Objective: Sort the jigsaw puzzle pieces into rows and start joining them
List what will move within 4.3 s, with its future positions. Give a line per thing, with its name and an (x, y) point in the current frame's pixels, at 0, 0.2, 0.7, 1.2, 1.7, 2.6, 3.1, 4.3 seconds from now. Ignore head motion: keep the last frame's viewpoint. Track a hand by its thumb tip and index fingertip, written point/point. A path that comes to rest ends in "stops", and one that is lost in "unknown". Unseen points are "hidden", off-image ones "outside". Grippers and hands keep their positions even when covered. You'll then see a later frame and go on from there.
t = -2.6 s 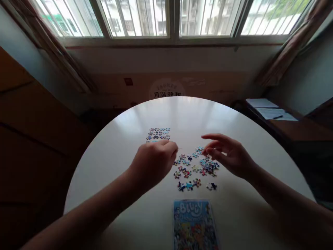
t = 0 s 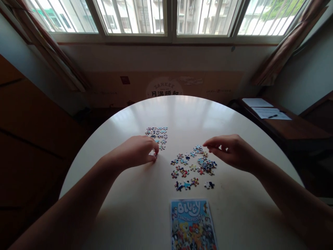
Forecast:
dark blue puzzle piece: hidden hidden (209, 164) (214, 150) (213, 164) (219, 165) stops
left hand: (152, 158)/(155, 158) (154, 157)/(156, 153) (161, 155)/(158, 152) (162, 155)/(159, 155) (162, 154)/(157, 155) (163, 155)/(158, 155) (164, 155)/(159, 157) (151, 147)/(152, 151)
right hand: (209, 151)/(203, 150) (213, 162)/(205, 163) (213, 167)/(210, 169) (216, 151)/(214, 152) (217, 165)/(213, 167) (208, 153)/(206, 154) (208, 147)/(200, 148) (206, 152)/(208, 153)

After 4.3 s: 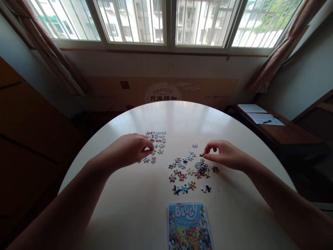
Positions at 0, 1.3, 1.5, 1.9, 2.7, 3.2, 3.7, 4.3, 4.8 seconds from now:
blue and red puzzle piece: (202, 155) (196, 154) (190, 160) (177, 156) (160, 148) (159, 162) (161, 165) (162, 165) (160, 161)
left hand: (149, 151)/(150, 155) (165, 149)/(167, 152) (183, 162)/(183, 161) (175, 158)/(179, 157) (159, 149)/(160, 150) (159, 160)/(161, 161) (156, 158)/(160, 159) (159, 167)/(161, 167) (156, 162)/(158, 163)
right hand: (203, 156)/(205, 158) (198, 157)/(200, 158) (193, 164)/(194, 164) (193, 162)/(190, 158) (204, 151)/(200, 149) (203, 152)/(198, 150) (204, 152)/(198, 151) (203, 154)/(198, 152) (202, 155)/(197, 153)

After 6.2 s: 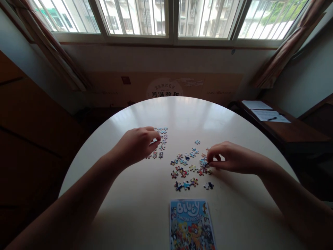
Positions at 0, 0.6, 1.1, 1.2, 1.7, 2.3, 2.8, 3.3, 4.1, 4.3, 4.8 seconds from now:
dark purple puzzle piece: (208, 165) (195, 154) (192, 162) (185, 155) (134, 145) (138, 134) (138, 132) (142, 131) (143, 128) stops
left hand: (156, 141)/(157, 144) (182, 152)/(183, 148) (191, 162)/(192, 164) (182, 153)/(183, 156) (137, 144)/(134, 147) (138, 131)/(137, 133) (137, 132)/(138, 132) (139, 130)/(142, 130) (142, 129)/(142, 129) (141, 127)/(141, 128) (140, 126)/(142, 127)
right hand: (211, 165)/(209, 168) (200, 159)/(200, 157) (195, 169)/(195, 170) (198, 166)/(195, 166) (204, 153)/(200, 153) (203, 154)/(199, 154) (203, 155)/(198, 155) (202, 155)/(198, 155) (205, 145)/(201, 146) stops

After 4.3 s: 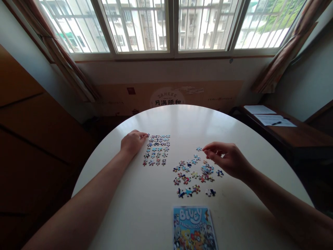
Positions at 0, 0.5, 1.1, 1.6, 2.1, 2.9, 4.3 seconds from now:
left hand: (146, 135)/(146, 136) (145, 134)/(146, 135) (145, 138)/(148, 137) (143, 137)/(147, 136) (142, 135)/(143, 129) (142, 134)/(143, 130) (142, 135)/(144, 133)
right hand: (206, 153)/(202, 154) (206, 151)/(202, 152) (206, 152)/(203, 152) (209, 154)/(205, 154) (209, 172)/(206, 172) (212, 152)/(207, 149) (209, 147)/(205, 147)

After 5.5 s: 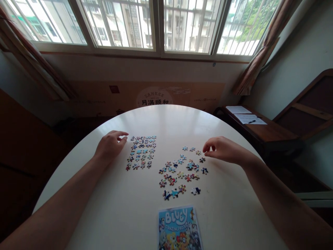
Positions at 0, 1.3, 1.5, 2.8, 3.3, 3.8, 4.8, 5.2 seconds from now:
dark blue puzzle piece: (204, 170) (205, 165) (206, 162) hidden hidden hidden (206, 161) (206, 161)
pale blue patterned puzzle piece: (181, 161) (181, 161) (181, 161) (181, 161) (179, 161) (178, 153) stops
right hand: (205, 154)/(203, 155) (211, 166)/(210, 168) (204, 160)/(201, 162) (195, 157)/(183, 162) (192, 159)/(181, 160) (190, 151)/(183, 150) (198, 147)/(192, 157) (198, 158)/(196, 171)

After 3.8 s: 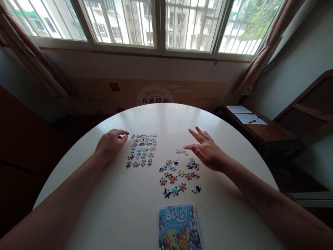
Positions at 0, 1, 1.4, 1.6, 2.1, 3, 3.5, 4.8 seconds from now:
dark multicolored puzzle piece: (197, 166) (197, 166) (197, 167) (197, 165) (198, 159) (197, 158) hidden hidden
right hand: (190, 149)/(183, 149) (199, 146)/(193, 156) (199, 156)/(197, 170) (198, 155)/(196, 168) (202, 147)/(197, 159) (198, 165)/(195, 163) (194, 170)/(190, 166) (192, 151)/(192, 154)

